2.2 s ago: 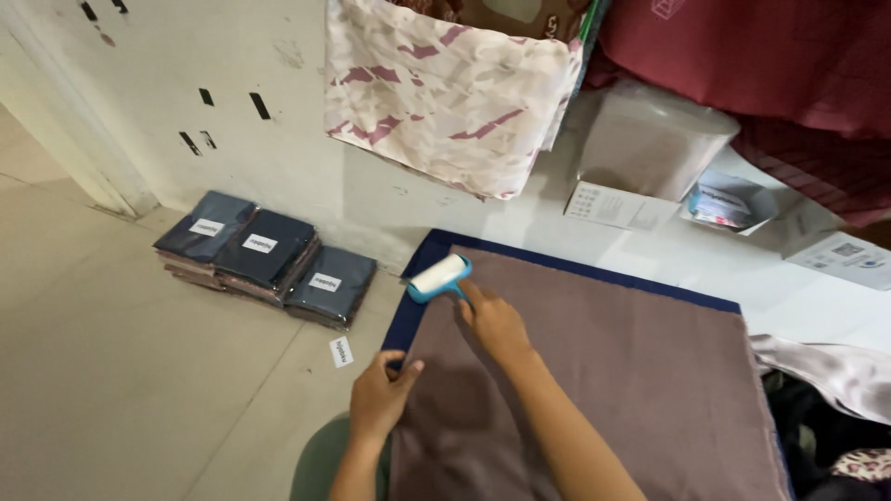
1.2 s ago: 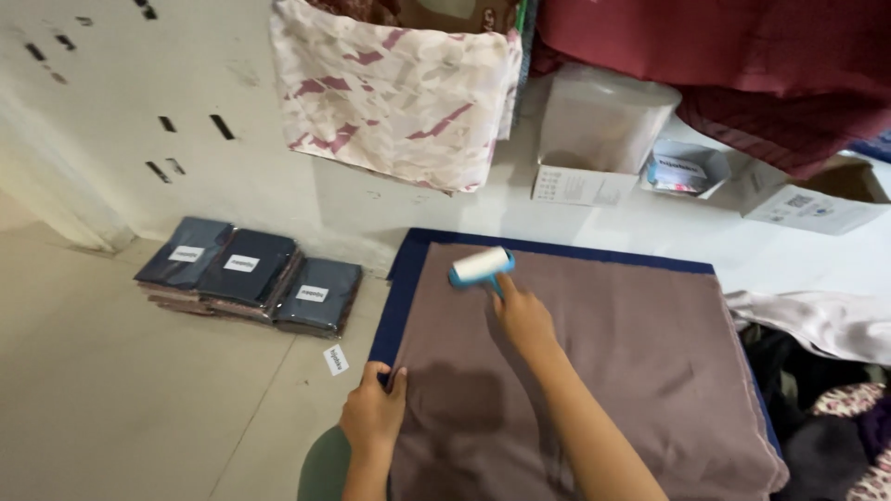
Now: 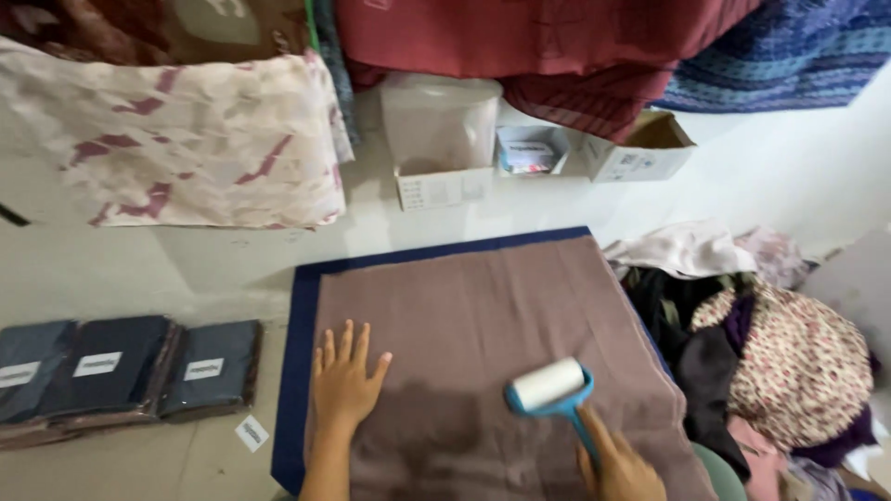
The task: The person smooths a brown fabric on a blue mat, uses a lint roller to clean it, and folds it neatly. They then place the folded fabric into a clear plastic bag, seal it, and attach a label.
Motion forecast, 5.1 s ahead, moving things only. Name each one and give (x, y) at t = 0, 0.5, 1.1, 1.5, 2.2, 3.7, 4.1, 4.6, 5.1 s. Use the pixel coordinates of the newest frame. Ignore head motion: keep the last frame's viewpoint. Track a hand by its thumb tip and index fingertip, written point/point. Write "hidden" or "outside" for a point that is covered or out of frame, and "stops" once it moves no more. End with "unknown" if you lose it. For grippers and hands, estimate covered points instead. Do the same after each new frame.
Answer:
brown fabric: (480, 376) (480, 376) (480, 376) (480, 376) (480, 376) (478, 360) (468, 360) (501, 424) outside
blue lint roller: (555, 398) (503, 257) (585, 303) (569, 262) (587, 253) (666, 159) stops
left hand: (387, 358)/(365, 325) (384, 360)/(362, 328) (381, 362)/(359, 329) (378, 363)/(356, 330) (378, 363)/(354, 329) (316, 315)/(301, 308) (332, 305)/(315, 305) (273, 325)/(271, 313) outside/(278, 453)
right hand: (580, 454)/(584, 400) (520, 275)/(516, 256) (600, 338)/(602, 312) (584, 289)/(585, 267) (599, 274)/(602, 250) (591, 262)/(600, 243) (571, 257)/(578, 249) (683, 263)/(685, 256) (813, 401)/(741, 405)

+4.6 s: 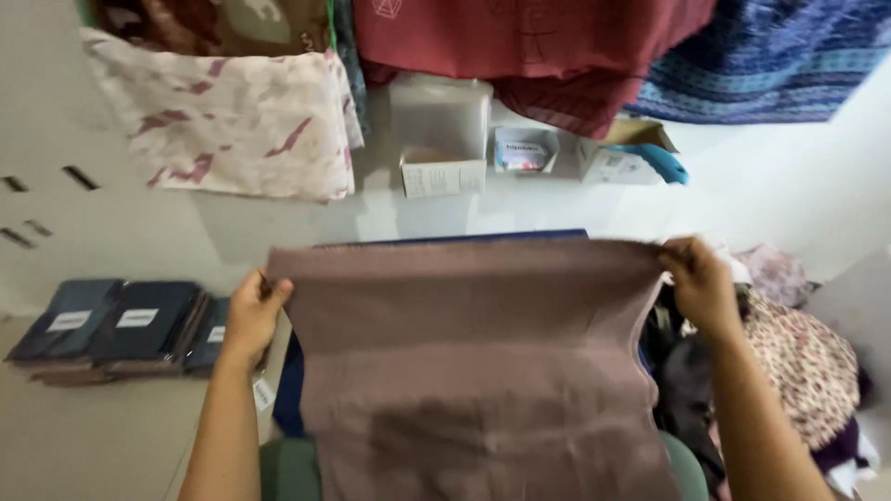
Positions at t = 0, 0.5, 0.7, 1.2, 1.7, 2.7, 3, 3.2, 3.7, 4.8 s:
brown fabric: (473, 376) (495, 479) (489, 488) outside outside (462, 356) (470, 391) (469, 414) (471, 426) (481, 421)
left hand: (289, 283)/(288, 273) (278, 447)/(279, 368) (206, 361)/(218, 360) (203, 449)/(129, 311) (41, 189)/(71, 198) (331, 265)/(325, 266) (292, 338)/(298, 329) (288, 395)/(300, 387) (292, 427)/(306, 411) (239, 358)/(236, 355)
right hand: (664, 258)/(666, 251) (758, 374)/(696, 378) (759, 324)/(707, 290) (860, 315)/(816, 264) outside (583, 258)/(581, 251) (633, 300)/(629, 298) (650, 367)/(635, 359) (647, 385)/(627, 378) (716, 325)/(720, 339)

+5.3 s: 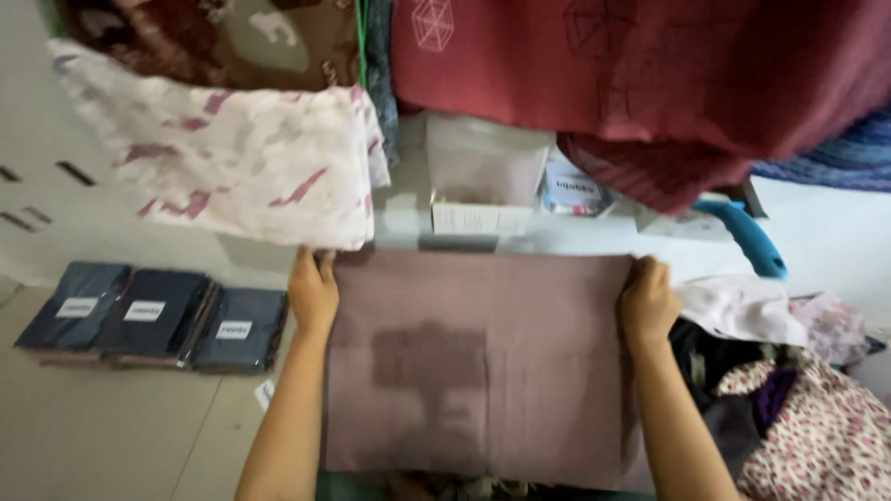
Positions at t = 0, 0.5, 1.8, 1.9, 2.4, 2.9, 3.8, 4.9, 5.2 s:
left hand: (331, 249)/(316, 249) (418, 267)/(407, 249) (360, 330)/(365, 326) (357, 327)/(360, 324) (358, 337)/(356, 334) (396, 317)/(392, 305) (355, 265)/(350, 261) (390, 279)/(381, 286) (378, 277)/(368, 255)
right hand: (647, 265)/(642, 270) (528, 276)/(529, 272) (613, 340)/(609, 333) (616, 342)/(617, 334) (617, 352)/(617, 340) (557, 322)/(562, 299) (612, 274)/(619, 272) (567, 315)/(582, 295) (616, 273)/(613, 266)

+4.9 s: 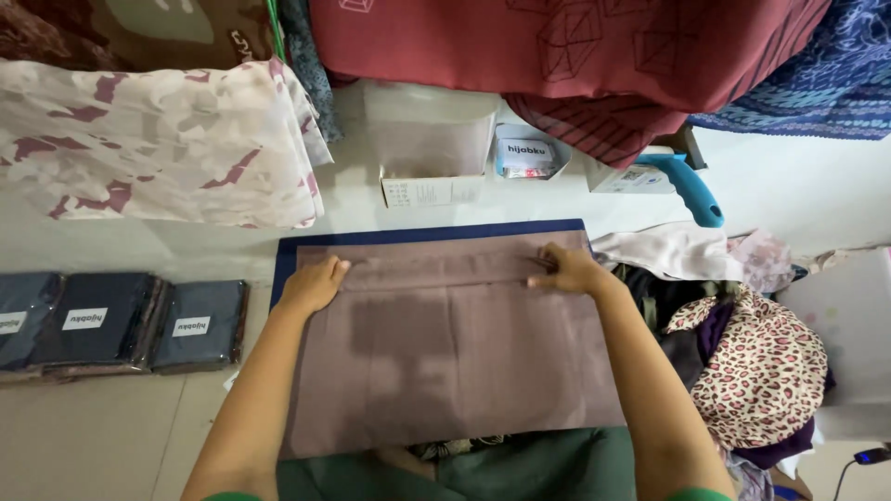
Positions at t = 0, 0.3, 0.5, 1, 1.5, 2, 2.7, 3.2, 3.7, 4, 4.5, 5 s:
left hand: (348, 266)/(339, 273) (334, 266)/(320, 244) (303, 280)/(301, 261) (298, 353)/(311, 337) (420, 298)/(425, 272) (320, 272)/(320, 260) (311, 276)/(301, 274) (319, 280)/(321, 293) (305, 277)/(291, 267) (305, 261)/(299, 247) (303, 257)/(301, 248) (425, 295)/(424, 270)
right hand: (528, 282)/(541, 261) (571, 237)/(568, 231) (601, 246)/(599, 245) (602, 335)/(589, 316) (459, 306)/(451, 277) (579, 253)/(580, 242) (575, 264)/(585, 255) (579, 256)/(592, 243) (579, 254)/(591, 238) (571, 253)/(575, 244) (569, 245)/(570, 237) (441, 294)/(436, 268)

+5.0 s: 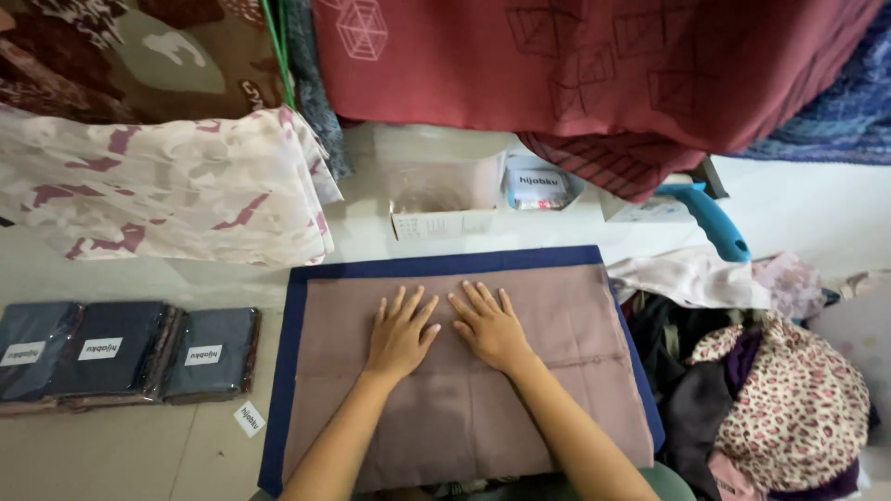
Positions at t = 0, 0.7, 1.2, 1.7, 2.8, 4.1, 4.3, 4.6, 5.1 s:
brown fabric: (466, 370) (464, 383) (464, 386) (463, 343) (463, 329) stops
blue lint roller: (700, 207) (700, 207) (700, 207) (700, 207) (700, 207) (727, 184) (579, 288) (376, 326) (416, 365)
left hand: (438, 327)/(437, 300) (377, 472)/(365, 414) (310, 496)/(340, 455) (293, 331)/(289, 336) (358, 301)/(337, 294) (350, 337)/(339, 311) (347, 342)/(331, 314) (334, 345)/(327, 318) (335, 345)/(325, 317)
right hand: (455, 325)/(449, 298) (551, 461)/(555, 399) (613, 473)/(575, 440) (629, 318)/(631, 312) (554, 293)/(561, 289) (728, 234)/(753, 197) (603, 355)/(609, 328) (399, 352)/(388, 332) (439, 408)/(429, 380)

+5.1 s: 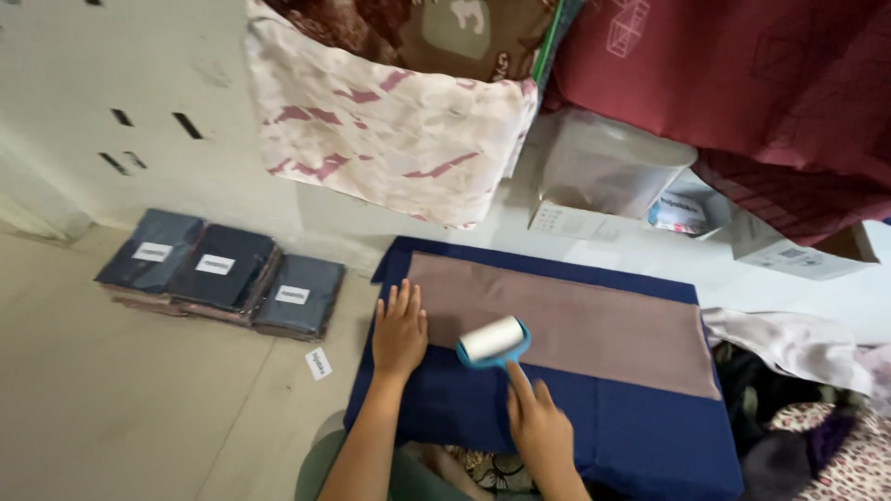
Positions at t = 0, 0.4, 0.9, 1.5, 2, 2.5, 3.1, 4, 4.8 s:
blue lint roller: (497, 349) (495, 270) (548, 369) (554, 336) (582, 292) (626, 389) (641, 357) (693, 386) (806, 255)
left hand: (421, 312)/(417, 285) (421, 311)/(417, 283) (484, 311)/(480, 283) (488, 316)/(478, 285) (486, 315)/(474, 284) (487, 316)/(475, 285) (482, 316)/(470, 287) (483, 316)/(470, 284) (407, 312)/(381, 317)
right hand: (512, 395)/(508, 366) (492, 304)/(498, 276) (544, 415)/(557, 381) (553, 382)/(563, 352) (579, 324)/(587, 299) (626, 439)/(631, 409) (640, 399)/(649, 375) (687, 436)/(707, 407) (813, 276)/(843, 242)

